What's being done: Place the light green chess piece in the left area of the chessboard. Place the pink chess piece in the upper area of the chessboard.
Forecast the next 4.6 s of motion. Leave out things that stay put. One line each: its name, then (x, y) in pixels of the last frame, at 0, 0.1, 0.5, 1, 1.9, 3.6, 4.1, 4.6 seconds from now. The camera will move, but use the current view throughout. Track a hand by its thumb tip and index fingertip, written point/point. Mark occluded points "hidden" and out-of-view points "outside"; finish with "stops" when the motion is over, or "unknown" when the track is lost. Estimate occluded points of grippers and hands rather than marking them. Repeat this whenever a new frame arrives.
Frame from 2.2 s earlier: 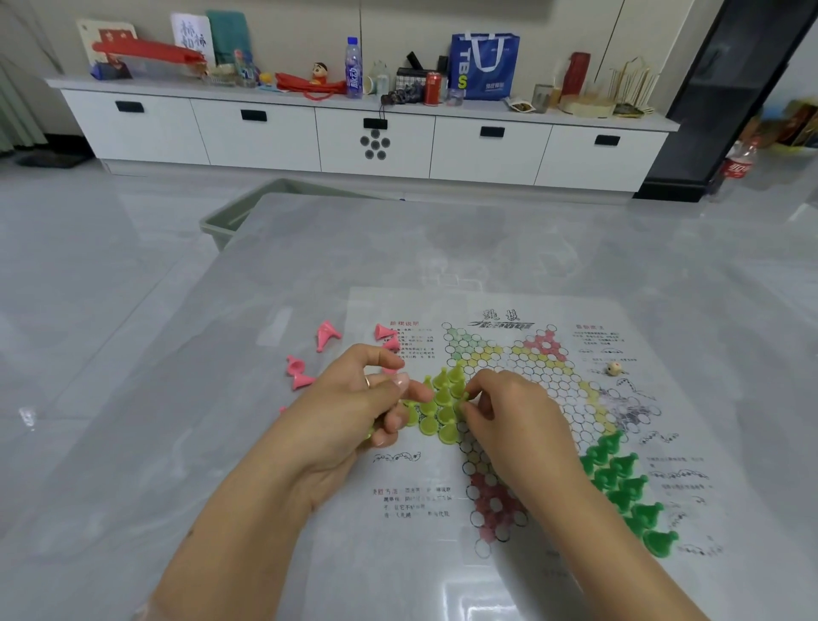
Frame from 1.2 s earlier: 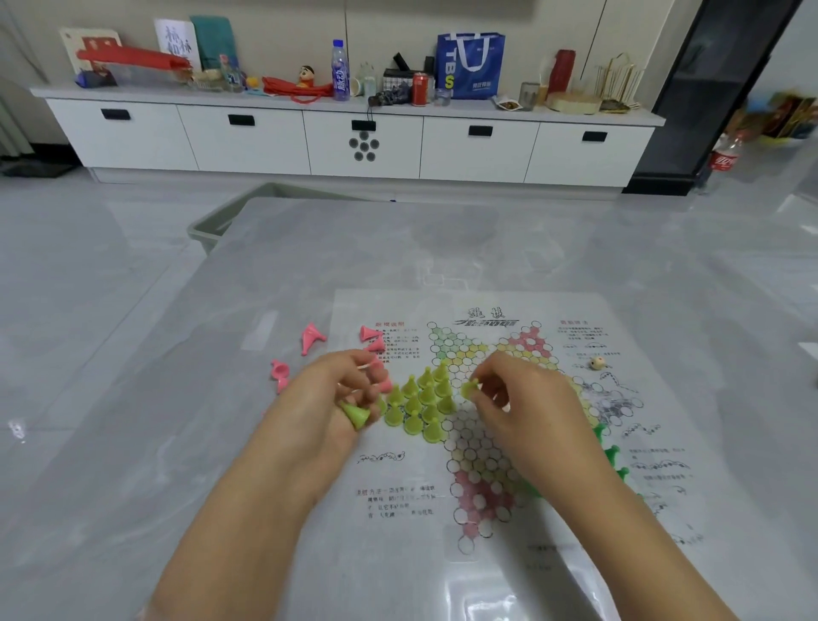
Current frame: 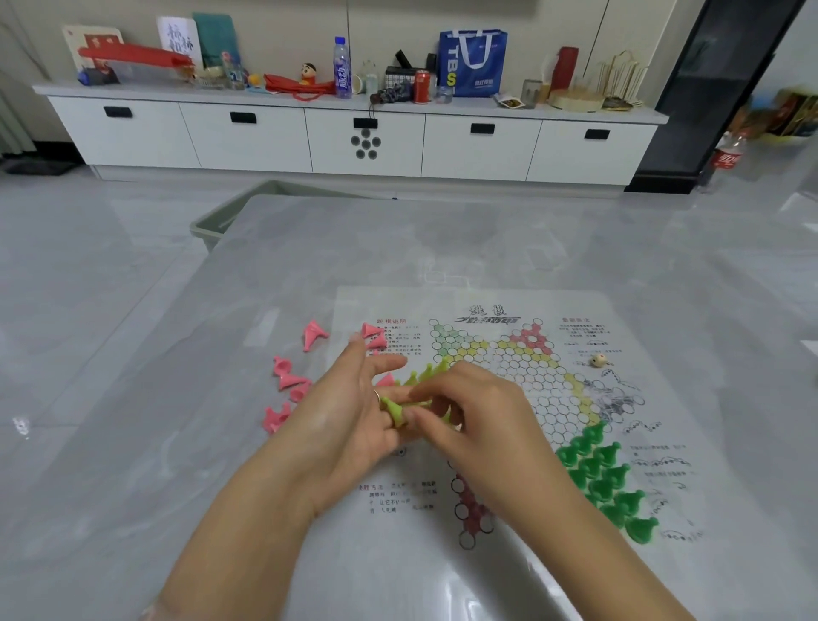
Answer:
light green chess piece: (394, 411) (393, 408) (471, 373) (456, 436) stops
handful of pink chess pieces: (277, 417) (277, 417) (288, 415) (300, 411) (313, 405) (361, 402) (333, 424) (303, 448)
left hand: (366, 328)/(418, 356) (362, 323)/(423, 350) (323, 337)/(350, 341) (339, 457)/(309, 380) (340, 395)/(328, 369) (382, 367)/(383, 362) unknown
right hand: (403, 407)/(399, 398) (394, 410)/(398, 407) (467, 373)/(460, 366) (448, 424)/(453, 422) (370, 359)/(355, 348) (364, 384)/(351, 377) (318, 452)/(305, 433) (408, 358)/(403, 347)

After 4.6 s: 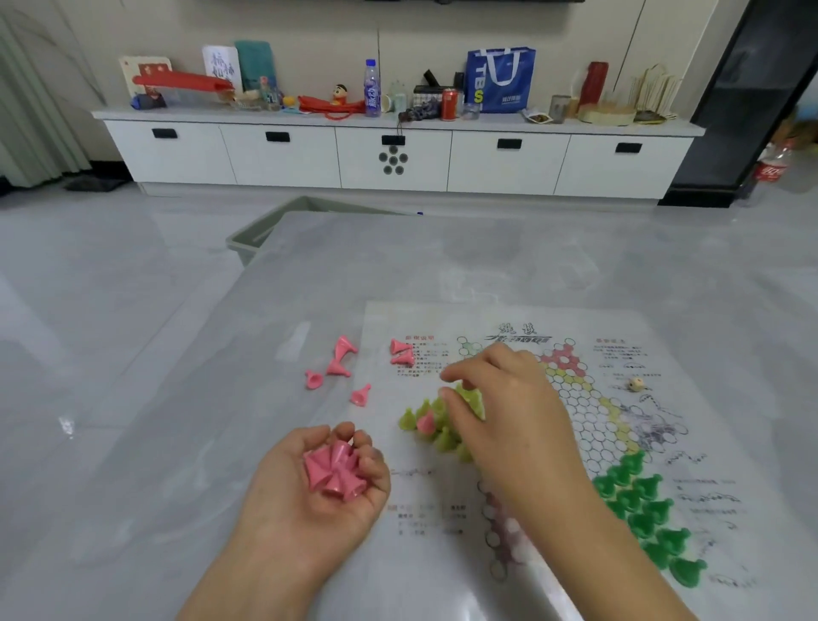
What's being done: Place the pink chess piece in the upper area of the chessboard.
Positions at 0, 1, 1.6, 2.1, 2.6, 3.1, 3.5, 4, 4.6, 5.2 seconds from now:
handful of pink chess pieces: (335, 469) (308, 462) (406, 473) (438, 451) (413, 394) (418, 395) (448, 408) (448, 413) (432, 414) (456, 397)
pink chess piece: (427, 424) (425, 412) (425, 404) (562, 339) (572, 340) (573, 339) (576, 337) stops
pink chess piece: hidden hidden hidden hidden hidden hidden hidden (439, 384) (546, 314) (602, 348)
left hand: (343, 426)/(350, 425) (324, 421)/(329, 417) (429, 393)/(437, 434) (450, 400)/(467, 407) (412, 367)/(437, 350) (418, 374)/(444, 357) (444, 366)/(493, 364) (448, 367)/(466, 361) (452, 374)/(469, 376) (474, 378)/(471, 357)
right hand: (438, 380)/(433, 367) (428, 392)/(426, 399) (435, 398)/(428, 399) (547, 336)/(549, 334) (571, 333)/(570, 332) (572, 332)/(571, 332) (516, 323)/(496, 316) (451, 389)/(436, 380) (547, 311)/(537, 296) (598, 341)/(598, 339)

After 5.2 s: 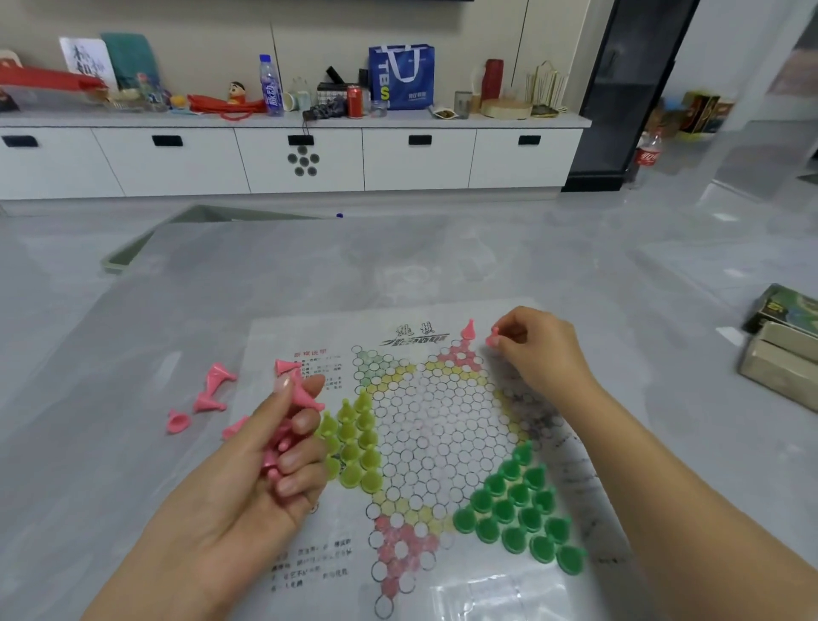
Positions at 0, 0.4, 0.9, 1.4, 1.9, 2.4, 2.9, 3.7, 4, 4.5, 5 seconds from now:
handful of pink chess pieces: (284, 435) (285, 444) (294, 458) (304, 461) (311, 457) (294, 449) (307, 457) (314, 455) (304, 454) (287, 448) (288, 448)
pink chess piece: (493, 339) (473, 345) stops
pink chess piece: (305, 398) (312, 403) (334, 389) (342, 398) (455, 323) (458, 340) stops
pink chess piece: hidden hidden hidden hidden hidden (314, 413) (335, 407) (369, 377) (483, 344) (477, 357) (478, 356)
left hand: (282, 415)/(320, 379) (305, 414)/(305, 415) (314, 432)/(343, 381) (334, 412)/(363, 401) (337, 413)/(369, 401) (308, 445)/(345, 402) (341, 411)/(358, 412) (322, 403)/(378, 402) (320, 426)/(333, 385) (290, 422)/(317, 373) (285, 430)/(320, 371)
right hand: (490, 333)/(490, 330) (472, 336)/(473, 334) (493, 313)/(481, 315) (350, 370)/(338, 380) (458, 303)/(454, 320) (455, 321)/(455, 335) (449, 268)/(437, 288) (362, 376)/(356, 371) (491, 337)/(482, 339) (486, 345)/(482, 347) (486, 345)/(482, 347)

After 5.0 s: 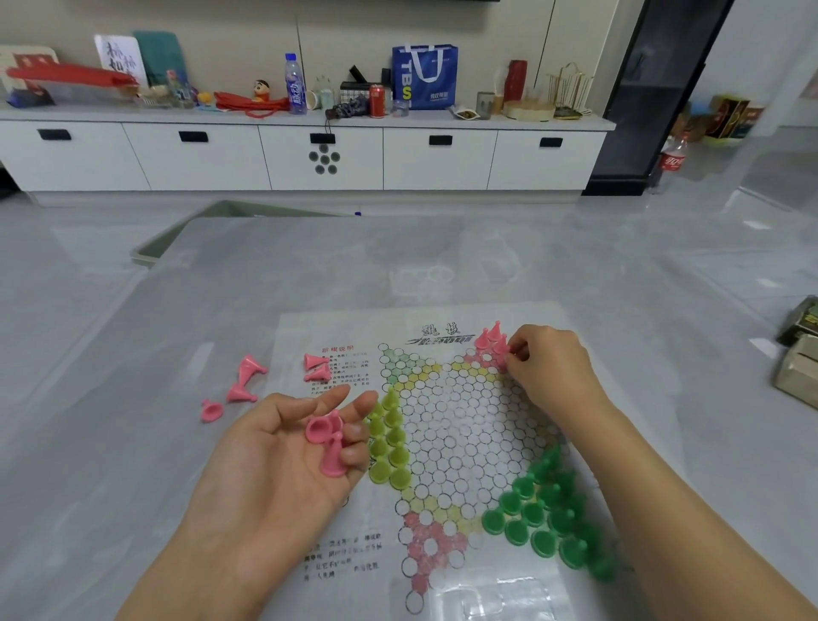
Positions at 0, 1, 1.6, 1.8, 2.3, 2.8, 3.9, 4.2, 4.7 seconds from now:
handful of pink chess pieces: (327, 440) (350, 460) (348, 471) (342, 466) (345, 448) (344, 447) (342, 445) (341, 446) (346, 463)
pink chess piece: hidden (345, 434) (350, 409) (346, 410) (491, 334) (488, 350) (487, 352) (488, 353) hidden
pink chess piece: hidden hidden hidden hidden (345, 419) (345, 417) (343, 416) (343, 417) (359, 403)
left hand: (329, 423)/(355, 367) (303, 365)/(390, 395) (350, 377)/(399, 380) (351, 376)/(392, 378) (344, 405)/(375, 393) (340, 397)/(376, 382) (339, 395)/(372, 386) (339, 398)/(373, 387) (361, 401)/(389, 410)
right hand: (513, 347)/(509, 349) (333, 425)/(330, 411) (342, 393)/(336, 397) (350, 390)/(339, 403) (504, 305)/(495, 315) (497, 329)/(488, 350) (496, 334)/(491, 348) (495, 331)/(487, 346) (406, 321)/(390, 328)

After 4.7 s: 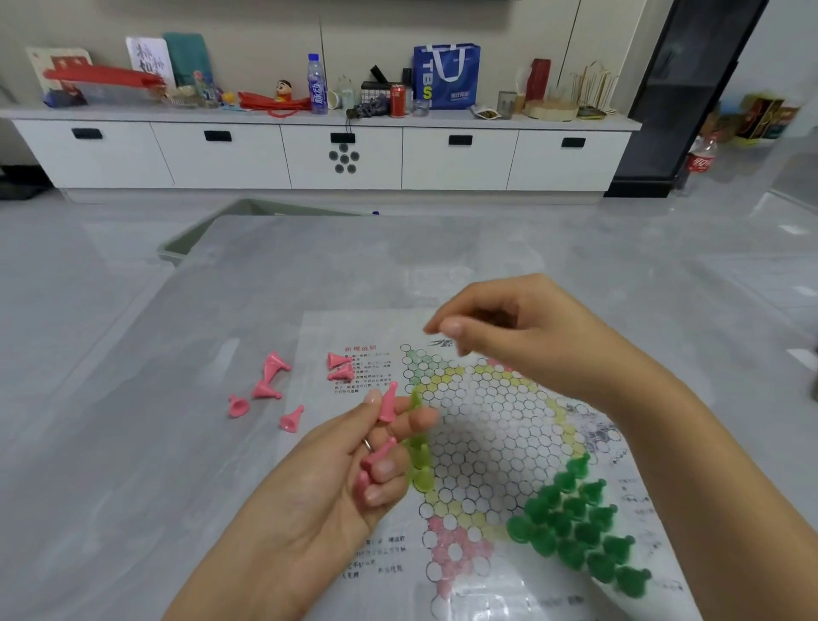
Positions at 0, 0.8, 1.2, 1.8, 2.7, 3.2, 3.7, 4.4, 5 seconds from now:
handful of pink chess pieces: (374, 465) (382, 461) (370, 446) (367, 437) (363, 483) (392, 448) (391, 446) (327, 400) (175, 421)
pink chess piece: (387, 405) (399, 379) (502, 340) (496, 351) stops
pink chess piece: hidden hidden hidden (380, 410) (392, 420) (553, 358) (535, 375) stops
pink chess piece: (337, 360) (337, 360) (337, 360) (337, 360) (337, 360) (337, 360) (337, 360) (337, 360) (302, 375)
left hand: (391, 403)/(417, 412) (396, 398)/(430, 384) (387, 465)/(395, 389) (401, 402)/(400, 399) (391, 398)/(402, 432) (390, 461)/(408, 411) (384, 462)/(409, 430) (336, 384)/(346, 389) (176, 390)/(176, 366)
right hand: (437, 324)/(421, 330) (406, 353)/(398, 360) (504, 319)/(499, 325) (498, 334)/(490, 350) (380, 423)/(375, 415) (554, 350)/(550, 347) (539, 364)/(538, 361) (533, 336)/(524, 343) (252, 391)/(274, 340)

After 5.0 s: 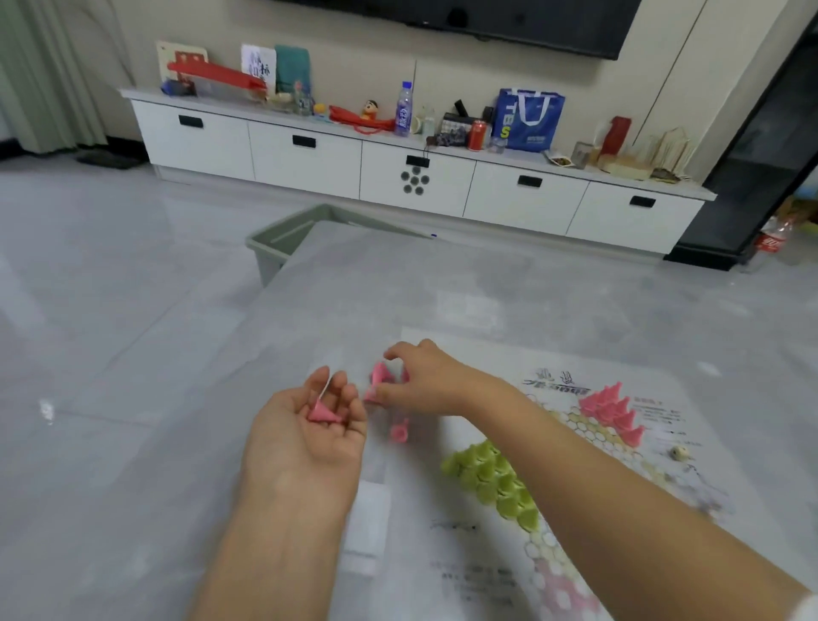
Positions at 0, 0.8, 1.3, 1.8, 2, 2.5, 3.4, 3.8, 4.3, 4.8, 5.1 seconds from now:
handful of pink chess pieces: (322, 412) (307, 412) (309, 420) (396, 427) (416, 428) (416, 428) (431, 437) (437, 429) (426, 431) stops
pink chess piece: (413, 390) (365, 399) (376, 354) (383, 394) (399, 395) (462, 380) (707, 351) (654, 385) (617, 425) stops
pink chess piece: hidden hidden (382, 372) (397, 421) (402, 420) (415, 417) hidden hidden hidden hidden hidden
left hand: (322, 383)/(334, 363) (307, 384)/(316, 361) (312, 393)/(326, 365) (399, 396)/(389, 395) (421, 390)/(417, 393) (413, 386)/(431, 381) (439, 417)/(457, 394) (451, 397)/(482, 391) (444, 388)/(465, 385) stops
right hand: (366, 395)/(381, 350) (348, 407)/(343, 399) (369, 351)/(352, 346) (399, 392)/(375, 394) (401, 398)/(392, 400) (470, 381)/(464, 380) (698, 352)/(702, 348) (655, 379)/(656, 371) (615, 415)/(612, 415) (609, 413)/(611, 415) (608, 416)/(611, 414)

